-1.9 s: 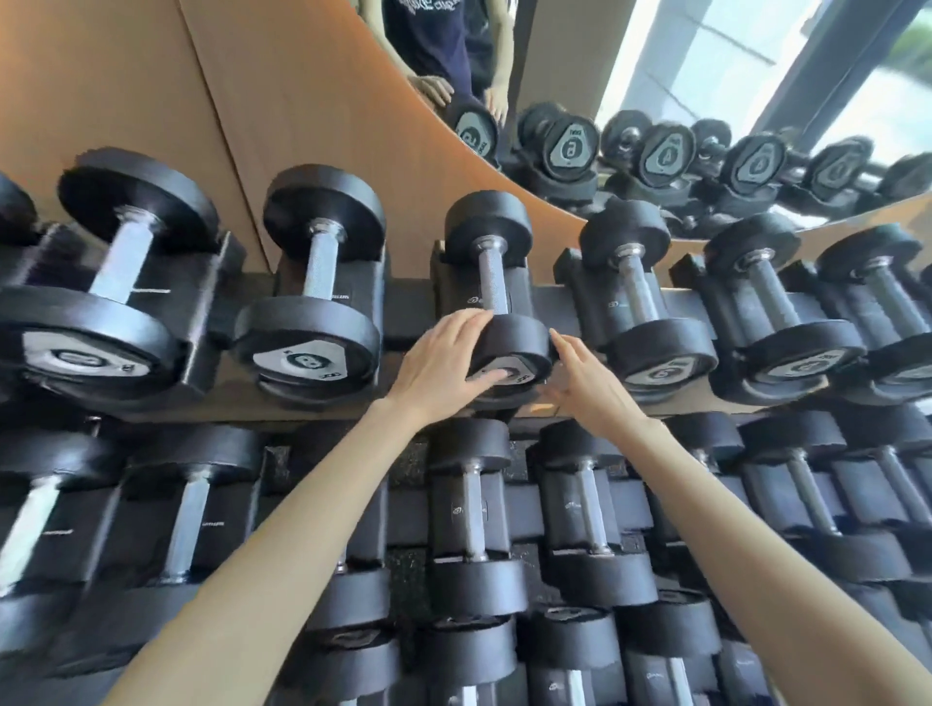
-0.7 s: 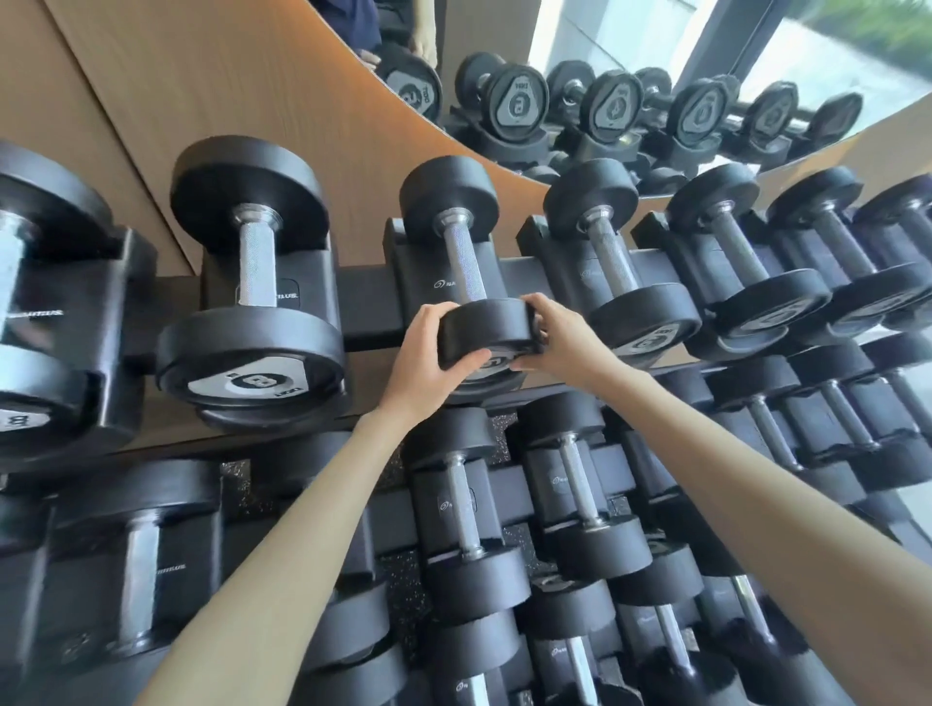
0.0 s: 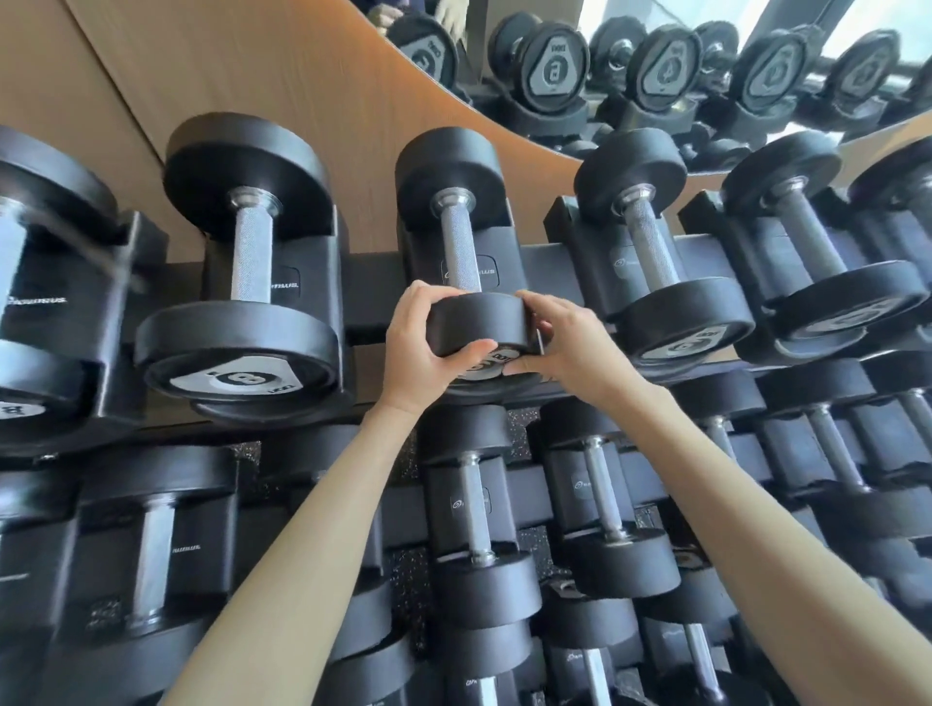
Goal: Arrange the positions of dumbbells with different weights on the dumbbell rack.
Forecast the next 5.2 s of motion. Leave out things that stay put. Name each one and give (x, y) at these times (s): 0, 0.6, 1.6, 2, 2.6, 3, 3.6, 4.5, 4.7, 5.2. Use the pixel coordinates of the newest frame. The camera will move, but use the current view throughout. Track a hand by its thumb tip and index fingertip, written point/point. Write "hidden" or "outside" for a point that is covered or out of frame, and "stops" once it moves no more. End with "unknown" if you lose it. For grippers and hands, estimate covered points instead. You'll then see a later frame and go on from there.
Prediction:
black 8 kg dumbbell: (252, 256) (252, 256) (252, 256) (252, 256) (252, 256) (252, 256) (247, 246) (248, 255) (244, 253) (227, 247)
left hand: (495, 326)/(461, 302) (461, 335)/(443, 315) (461, 350)/(434, 310) (325, 641)/(273, 538) outside/(169, 695) (135, 563)/(128, 462) (259, 343)/(236, 297) (198, 349)/(188, 322) (215, 352)/(211, 306) (251, 345)/(254, 284)
right hand: (497, 374)/(508, 296) (503, 360)/(513, 294) (546, 396)/(561, 318) (511, 580)/(530, 473) outside/(398, 606) (301, 509)/(314, 411) (309, 372)/(330, 312) (288, 368)/(301, 310) (284, 383)/(296, 338) (275, 393)/(298, 338)

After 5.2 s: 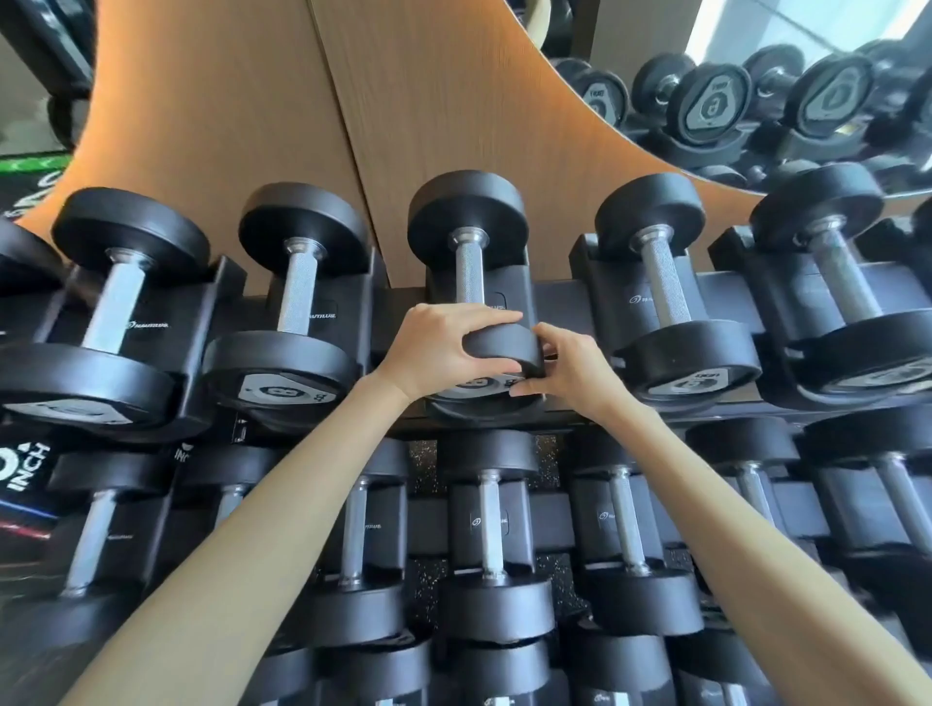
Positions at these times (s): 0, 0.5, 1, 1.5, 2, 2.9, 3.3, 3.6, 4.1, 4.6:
left hand: (520, 359)/(514, 310) (445, 346)/(433, 328) (523, 353)/(494, 318) (475, 342)/(458, 324) (464, 354)/(447, 341) outside/(221, 628) (205, 703)/(204, 604) (157, 582)/(170, 502) (238, 374)/(229, 308) (294, 372)/(283, 332)
right hand: (510, 398)/(526, 354) (497, 372)/(498, 317) (538, 359)/(532, 337) (503, 357)/(508, 329) (489, 351)/(499, 323) (447, 684)/(454, 590) (375, 692)/(379, 600) (276, 584)/(294, 498) (297, 413)/(326, 350) (335, 375)/(343, 350)

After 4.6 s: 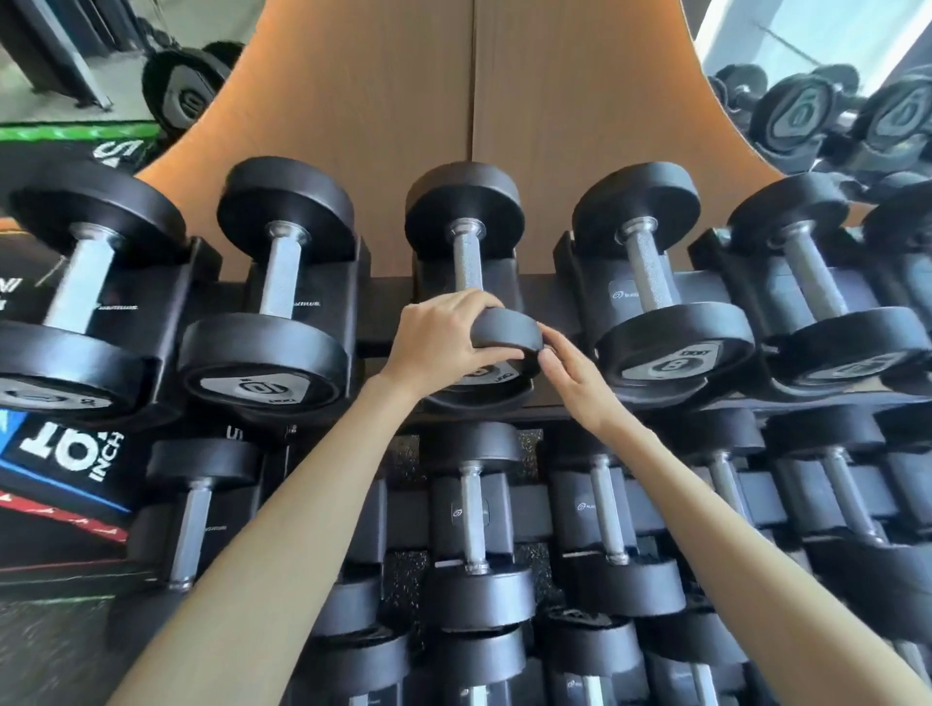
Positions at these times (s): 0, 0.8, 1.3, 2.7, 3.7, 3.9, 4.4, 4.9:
left hand: (525, 347)/(495, 308) (446, 342)/(426, 326) (532, 343)/(506, 304) (481, 339)/(457, 313) (468, 335)/(441, 312) (457, 337)/(435, 315) (467, 338)/(440, 312) (339, 432)/(324, 369)
right hand: (534, 353)/(527, 329) (473, 330)/(507, 308) (538, 349)/(524, 335) (511, 337)/(513, 317) (504, 336)/(509, 312) (501, 336)/(509, 305) (510, 336)/(515, 304) (449, 412)/(456, 347)

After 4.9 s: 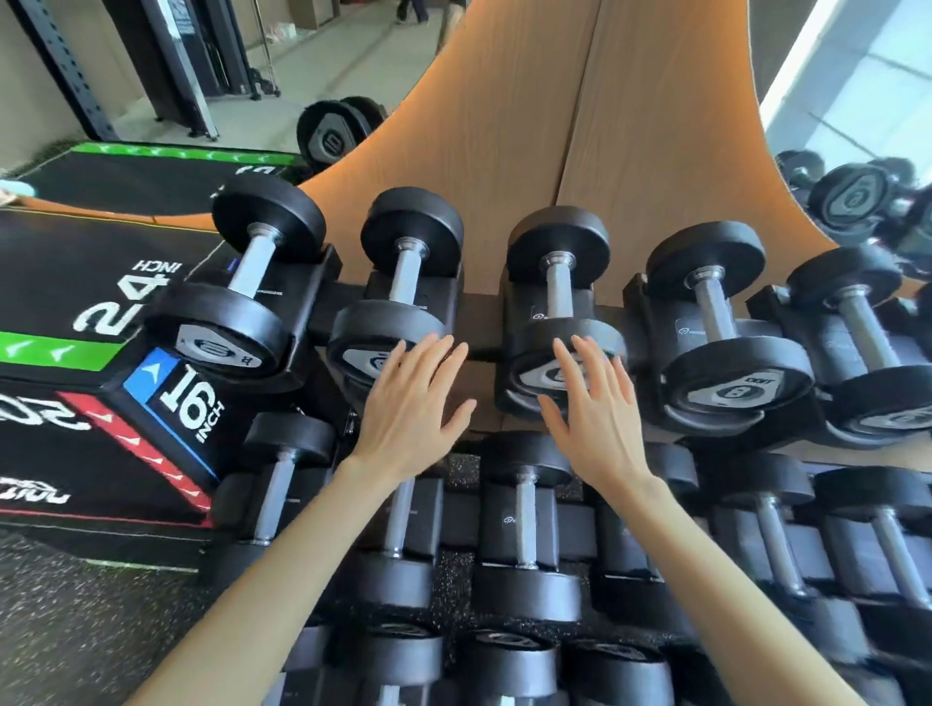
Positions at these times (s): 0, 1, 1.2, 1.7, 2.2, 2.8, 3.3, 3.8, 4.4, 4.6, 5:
left hand: (468, 399)/(456, 351) (378, 352)/(371, 297) (406, 339)/(397, 299) (397, 331)/(386, 300) (353, 340)/(352, 321) (409, 340)/(413, 301) (402, 333)/(402, 297) (356, 316)/(362, 300) (389, 340)/(384, 305) (411, 338)/(407, 306) (385, 327)/(382, 304)
right hand: (551, 398)/(563, 345) (422, 370)/(446, 316) (429, 369)/(451, 315) (426, 327)/(438, 333) (360, 328)/(418, 313) (420, 335)/(431, 337) (427, 343)/(437, 335) (391, 331)/(431, 324) (412, 344)/(433, 327) (421, 353)/(440, 342) (414, 355)/(432, 327)

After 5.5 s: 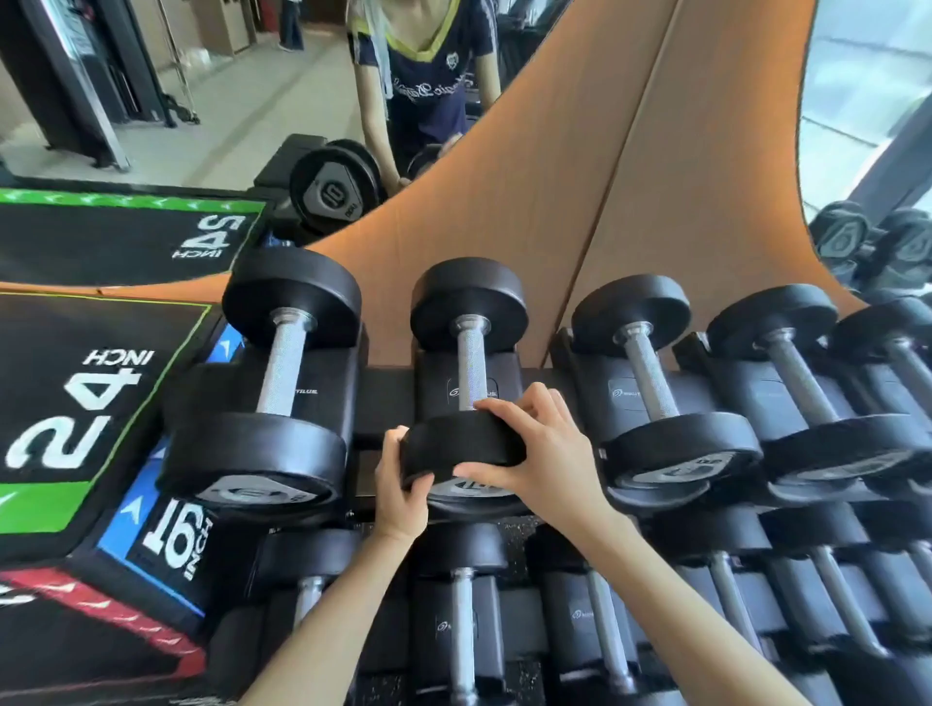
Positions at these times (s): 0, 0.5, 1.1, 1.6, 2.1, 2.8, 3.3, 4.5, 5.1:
left hand: (428, 468)/(420, 429) (500, 457)/(476, 413) (458, 448)/(437, 420) (440, 484)/(417, 427) (258, 631)/(281, 556) (293, 471)/(276, 412) (263, 471)/(253, 407) (229, 464)/(234, 415) (236, 445)/(231, 402)
right hand: (454, 464)/(478, 402) (531, 466)/(527, 429) (518, 460)/(526, 419) (526, 461)/(542, 415) (475, 637)/(505, 545) (330, 519)/(343, 446) (308, 472)/(330, 438) (252, 461)/(300, 420) (262, 465)/(292, 430)

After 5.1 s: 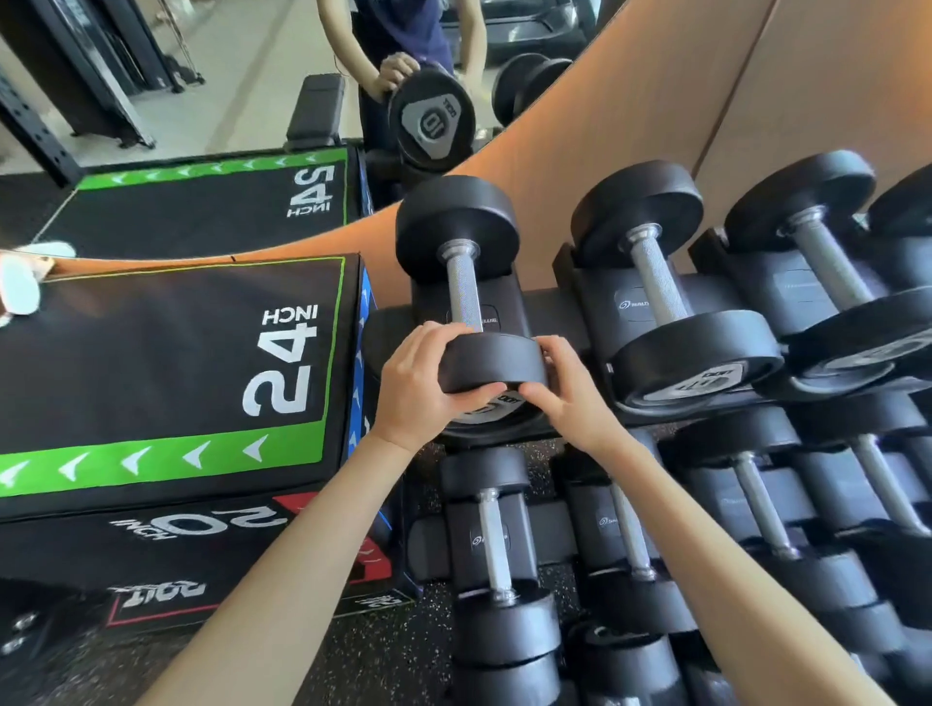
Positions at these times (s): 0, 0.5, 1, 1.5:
left hand: (501, 364)/(465, 331) (412, 371)/(420, 347) (456, 384)/(443, 345) (465, 379)/(438, 351)
right hand: (512, 382)/(517, 351) (450, 376)/(511, 343) (516, 364)/(510, 340) (484, 355)/(501, 347)

